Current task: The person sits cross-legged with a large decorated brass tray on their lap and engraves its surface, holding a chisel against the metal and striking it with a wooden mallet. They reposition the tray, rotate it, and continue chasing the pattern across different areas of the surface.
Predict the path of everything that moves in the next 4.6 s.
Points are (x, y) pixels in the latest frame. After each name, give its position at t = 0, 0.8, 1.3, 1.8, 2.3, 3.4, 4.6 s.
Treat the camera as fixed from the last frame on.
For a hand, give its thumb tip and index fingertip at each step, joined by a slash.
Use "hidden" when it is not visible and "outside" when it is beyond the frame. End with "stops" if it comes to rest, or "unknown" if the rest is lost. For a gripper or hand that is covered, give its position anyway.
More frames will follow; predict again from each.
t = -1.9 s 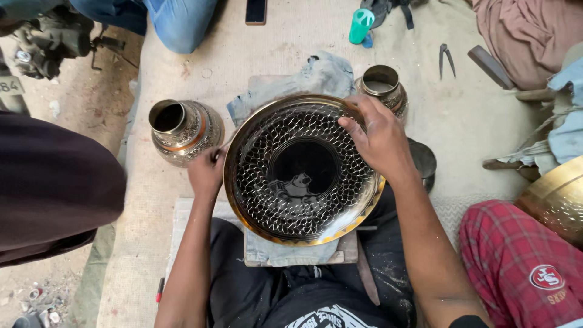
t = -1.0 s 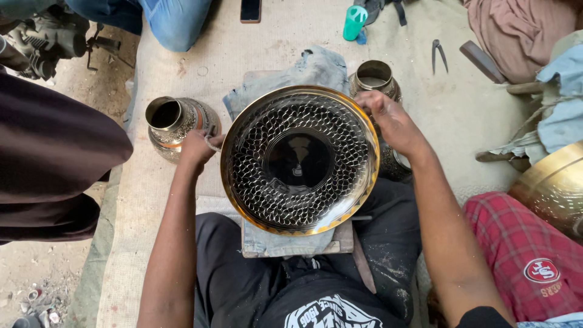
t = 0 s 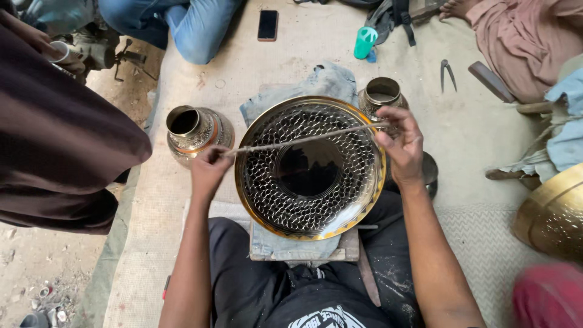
large engraved brass tray: (310, 168) (307, 164) (301, 159) (297, 153) stops
twisted rope: (305, 139) (299, 124) (286, 116) (277, 106) (290, 121) (294, 148) (284, 137)
left hand: (238, 147)/(237, 144) (241, 147)/(238, 144) (237, 142)/(237, 143) (236, 138)/(238, 148) (245, 138)/(246, 135) (228, 155)/(225, 152) (240, 158)/(236, 157)
right hand: (379, 134)/(383, 112) (363, 156)/(373, 140) (361, 148)/(368, 136) (331, 96)/(338, 98) (337, 113)/(356, 107) (345, 115)/(353, 109) (328, 119)/(331, 105)

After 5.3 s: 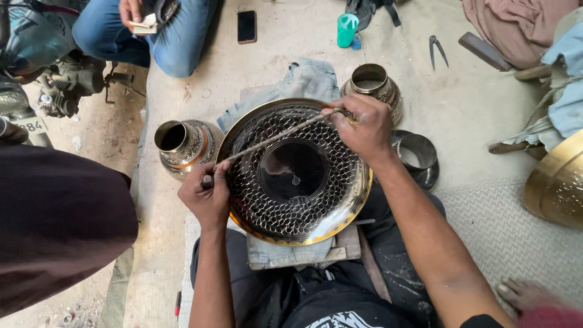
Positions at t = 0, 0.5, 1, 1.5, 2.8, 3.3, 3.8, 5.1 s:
large engraved brass tray: (294, 171) (294, 171) (291, 175) (291, 176) (287, 185) stops
small metal chisel with red band: (208, 180) (209, 188) (214, 222) (200, 229) (306, 186) (324, 197) stops
wooden stick mallet: (374, 268) (374, 268) (374, 268) (374, 268) (387, 243) (420, 190) (377, 188) (367, 192)
left hand: (224, 160)/(219, 166) (230, 172)/(218, 168) (225, 202)/(211, 191) (199, 227)/(196, 214) (313, 200)/(305, 172) (309, 206)/(325, 186) (309, 206)/(322, 189) (319, 204)/(329, 185)
right hand: (326, 111)/(334, 106) (329, 119)/(335, 108) (347, 163)/(372, 140) (359, 175)/(372, 154) (375, 269)/(375, 249) (391, 238)/(412, 217) (411, 211)/(409, 200) (393, 211)/(394, 196)

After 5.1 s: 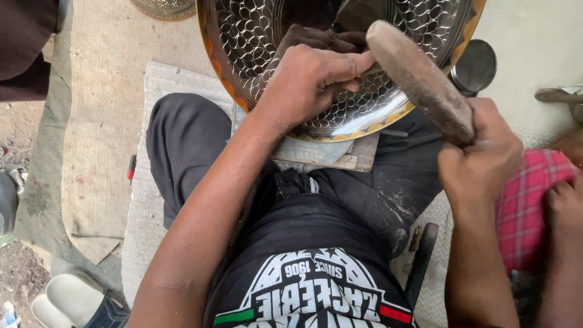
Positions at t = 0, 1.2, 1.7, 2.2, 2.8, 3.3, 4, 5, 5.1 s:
small metal chisel with red band: (363, 73) (376, 65) hidden hidden (343, 55) (379, 75) (348, 72) (344, 74) (339, 78)
wooden stick mallet: (422, 84) (495, 115) (470, 136) (451, 145) (482, 149) (443, 95) (421, 80) (445, 91) (401, 105)
left hand: (350, 82)/(385, 51) (354, 83)/(385, 48) (209, 8)/(218, 4) unknown
right hand: (445, 120)/(468, 97) (449, 124)/(474, 104) (420, 168)/(438, 145) (410, 171)/(426, 150) (423, 168)/(440, 155) (439, 141)/(466, 126) (414, 139)/(432, 113) (409, 143)/(429, 120) (410, 146)/(430, 122)

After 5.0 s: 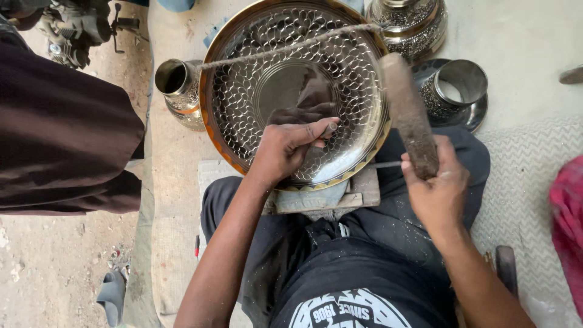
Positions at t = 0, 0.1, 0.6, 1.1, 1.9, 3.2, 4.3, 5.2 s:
small metal chisel with red band: (328, 129) (324, 134) (332, 131) (331, 127) (307, 135) (302, 136) (298, 127) (308, 142)
wooden stick mallet: (408, 117) (377, 139) (400, 130) (404, 109) (390, 132) (359, 126) (423, 116) (358, 134)
left hand: (308, 144)/(331, 118) (309, 144)/(332, 119) (313, 141)/(336, 119) (311, 142)/(333, 115) (303, 137)/(312, 120) (297, 146)/(307, 125) (305, 140)/(296, 106) (299, 149)/(312, 131)
right hand: (409, 166)/(415, 141) (411, 168)/(416, 143) (419, 167)/(425, 143) (414, 159)/(422, 141) (410, 135)/(410, 115) (404, 167)/(400, 136) (396, 171)/(417, 154) (406, 168)/(405, 148)

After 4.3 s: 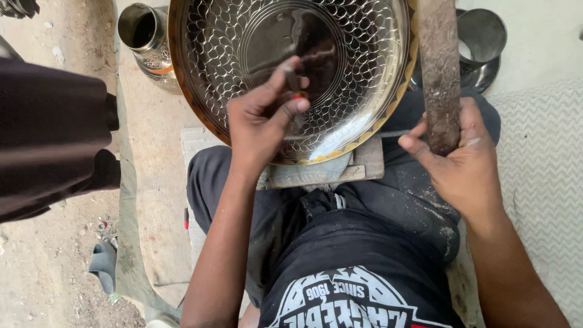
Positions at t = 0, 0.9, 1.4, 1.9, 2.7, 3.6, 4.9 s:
small metal chisel with red band: (294, 87) (305, 104) (299, 115) (309, 107) (306, 92) (333, 86) (351, 93)
wooden stick mallet: (440, 73) (363, 95) (373, 122) (407, 91) (367, 98) (500, 83) (463, 112)
left hand: (302, 102)/(292, 60) (294, 113)/(309, 92) (294, 116)/(311, 96) (297, 116)/(315, 94) (298, 104)/(305, 75) (330, 102)/(338, 61) (330, 106)/(357, 79)
right hand: (403, 138)/(429, 118) (414, 134)/(416, 111) (413, 142)/(413, 119) (411, 144)/(418, 119) (408, 133)/(420, 113) (441, 119)/(475, 82) (436, 133)/(453, 116)

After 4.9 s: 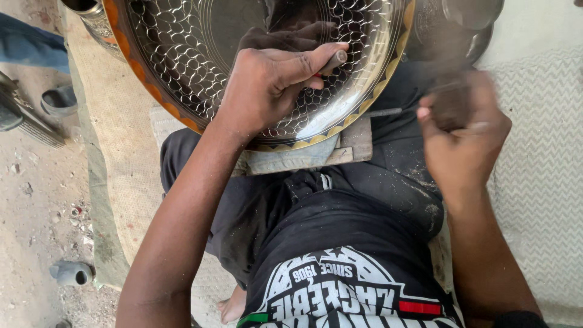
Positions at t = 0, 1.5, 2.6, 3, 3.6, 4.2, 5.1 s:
small metal chisel with red band: (334, 61) (348, 61) (343, 66) (344, 67) (343, 65) (343, 63) (326, 70)
wooden stick mallet: (453, 82) (469, 59) (463, 54) (480, 52) (470, 76) (431, 82) (458, 43)
left hand: (311, 77)/(341, 44) (323, 74)/(355, 45) (317, 86)/(346, 47) (322, 85)/(348, 48) (328, 84)/(348, 49) (329, 83)/(347, 48) (322, 86)/(329, 46)
right hand: (424, 105)/(442, 86) (434, 105)/(452, 83) (428, 112)/(440, 90) (418, 115)/(437, 88) (418, 121)/(444, 91) (421, 115)/(433, 96) (432, 109)/(455, 89)

